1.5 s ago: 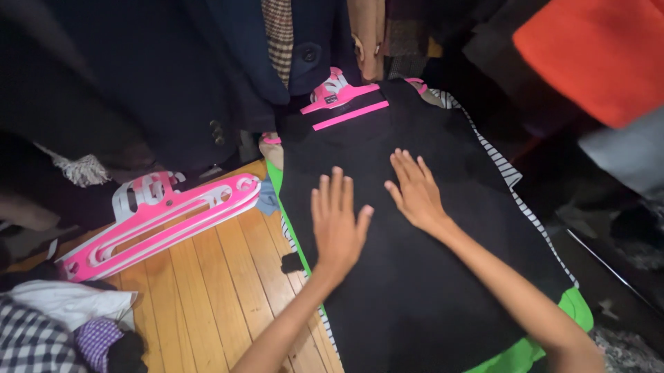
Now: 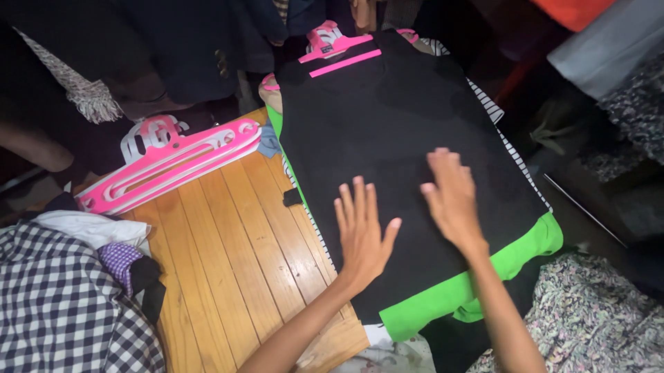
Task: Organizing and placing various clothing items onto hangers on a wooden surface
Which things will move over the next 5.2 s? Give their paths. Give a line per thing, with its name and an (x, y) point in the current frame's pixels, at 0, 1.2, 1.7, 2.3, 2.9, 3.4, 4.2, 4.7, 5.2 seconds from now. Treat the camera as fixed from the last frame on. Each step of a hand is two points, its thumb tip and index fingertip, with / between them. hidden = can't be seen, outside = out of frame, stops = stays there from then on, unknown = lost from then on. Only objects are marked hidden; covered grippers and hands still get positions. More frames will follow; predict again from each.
black and white checkered shirt: (67, 306) (67, 306) (67, 306) (67, 306) (90, 367) outside (82, 369) (106, 340) (137, 320)
left hand: (398, 222)/(370, 186) (336, 284)/(326, 245) (184, 312)/(175, 289) outside outside outside outside outside outside
right hand: (425, 181)/(432, 154) (378, 219)/(396, 195) (251, 247)/(241, 220) (148, 309)/(137, 291) (97, 305)/(119, 271) (65, 300)/(73, 291) (60, 303)/(110, 283) (141, 260)/(139, 269) (155, 237)/(182, 229)

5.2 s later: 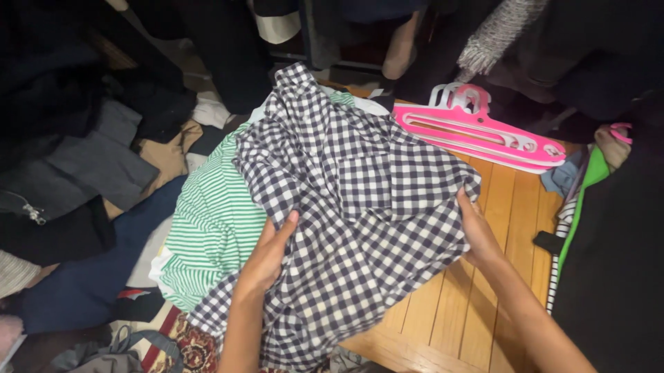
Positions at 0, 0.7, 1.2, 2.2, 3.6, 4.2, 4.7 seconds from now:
black and white checkered shirt: (348, 212) (458, 238) (506, 266) (502, 276) (495, 266) (493, 261) (493, 261)
pink plastic hanger: (475, 126) (475, 126) (475, 126) (475, 126) (480, 119) (487, 114) (481, 115)
left hand: (290, 214)/(279, 199) (443, 229)/(404, 198) (483, 264)/(435, 240) (470, 186)/(453, 161) (434, 176)/(420, 190) stops
right hand: (457, 182)/(453, 188) (605, 230)/(591, 226) (644, 282)/(640, 273) (538, 198)/(544, 175) (495, 149)/(495, 137) (488, 152)/(495, 137) (492, 151)/(492, 143)

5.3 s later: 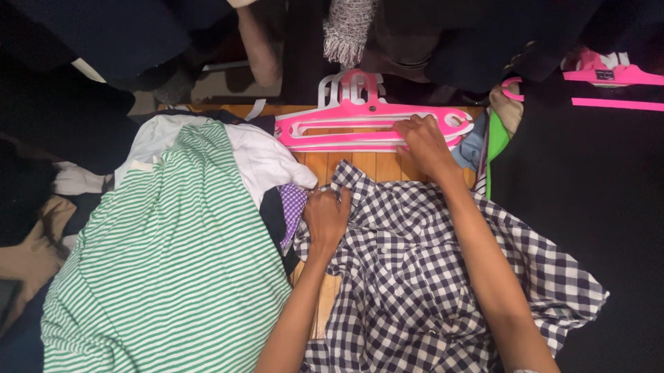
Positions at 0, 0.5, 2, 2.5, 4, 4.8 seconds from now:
black and white checkered shirt: (420, 280) (416, 279) (414, 293) (420, 286) (418, 274) (414, 273)
pink plastic hanger: (369, 117) (373, 119) (386, 259) stops
left hand: (347, 190)/(339, 208) (345, 190)/(338, 208) (327, 205)/(317, 182) (346, 207)/(339, 190) (344, 281)/(312, 260) (312, 267)/(314, 263)
right hand: (398, 151)/(396, 136) (397, 158)/(390, 131) (455, 204)/(433, 189) (468, 189)/(469, 158) (441, 320)/(453, 280) (456, 354)/(443, 279)

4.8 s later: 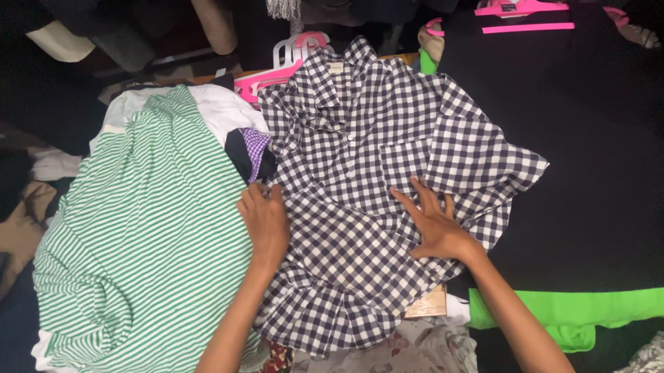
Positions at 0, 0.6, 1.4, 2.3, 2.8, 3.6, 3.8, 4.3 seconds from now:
left hand: (279, 200)/(281, 197) (375, 283)/(379, 241) (280, 212)/(265, 196) (348, 234)/(333, 224) (350, 183)/(354, 173) (344, 181)/(346, 175) stops
right hand: (414, 256)/(394, 192) (380, 282)/(377, 272) (369, 299)/(366, 276) (390, 248)/(387, 246) (368, 181)/(366, 174) (356, 177)/(357, 175) (356, 180)/(356, 178) (355, 181)/(357, 172)

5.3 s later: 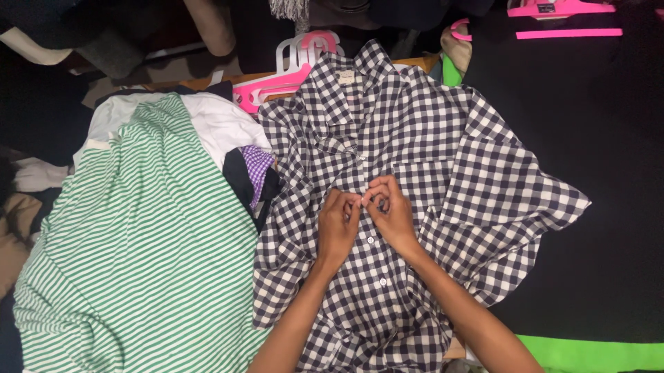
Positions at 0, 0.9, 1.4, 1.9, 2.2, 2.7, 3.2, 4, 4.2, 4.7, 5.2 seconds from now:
left hand: (359, 205)/(360, 202) (341, 200)/(344, 191) (358, 192)/(344, 151) (353, 190)/(364, 162) (361, 207)/(362, 198) (360, 203)/(359, 196) (362, 200)/(358, 200) (365, 199)/(358, 201) (364, 199)/(357, 203) (365, 202)/(366, 202) (355, 195)/(355, 194)
right hand: (365, 205)/(371, 188) (378, 229)/(383, 217) (373, 206)/(374, 178) (371, 199)/(374, 191) (371, 196)/(375, 193) (371, 198)/(373, 196) (370, 200)/(371, 198) (370, 201)/(371, 199) stops

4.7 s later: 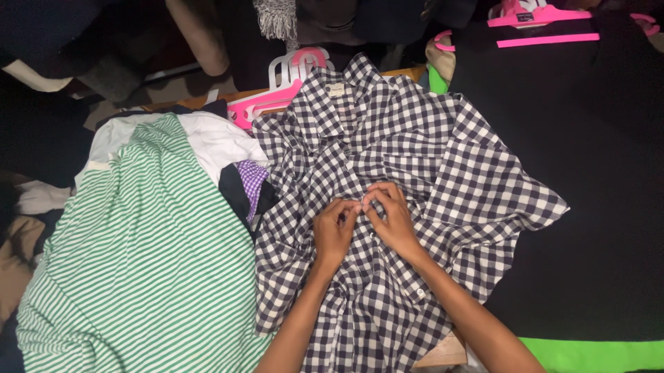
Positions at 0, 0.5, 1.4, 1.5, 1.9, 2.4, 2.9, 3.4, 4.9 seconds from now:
left hand: (359, 209)/(360, 208) (349, 202)/(349, 201) (340, 198)/(342, 200) (343, 199)/(344, 201) (359, 217)/(356, 220) (358, 220)/(353, 224) (359, 217)/(351, 224) (360, 219)/(352, 225) (316, 200)/(319, 196)
right hand: (365, 208)/(365, 205) (364, 213)/(362, 203) (365, 223)/(367, 216) (362, 223)/(363, 215) (363, 217)/(363, 213) (363, 222)/(365, 219) (367, 221)/(364, 219) (368, 220)/(366, 219) (362, 260)/(353, 251)

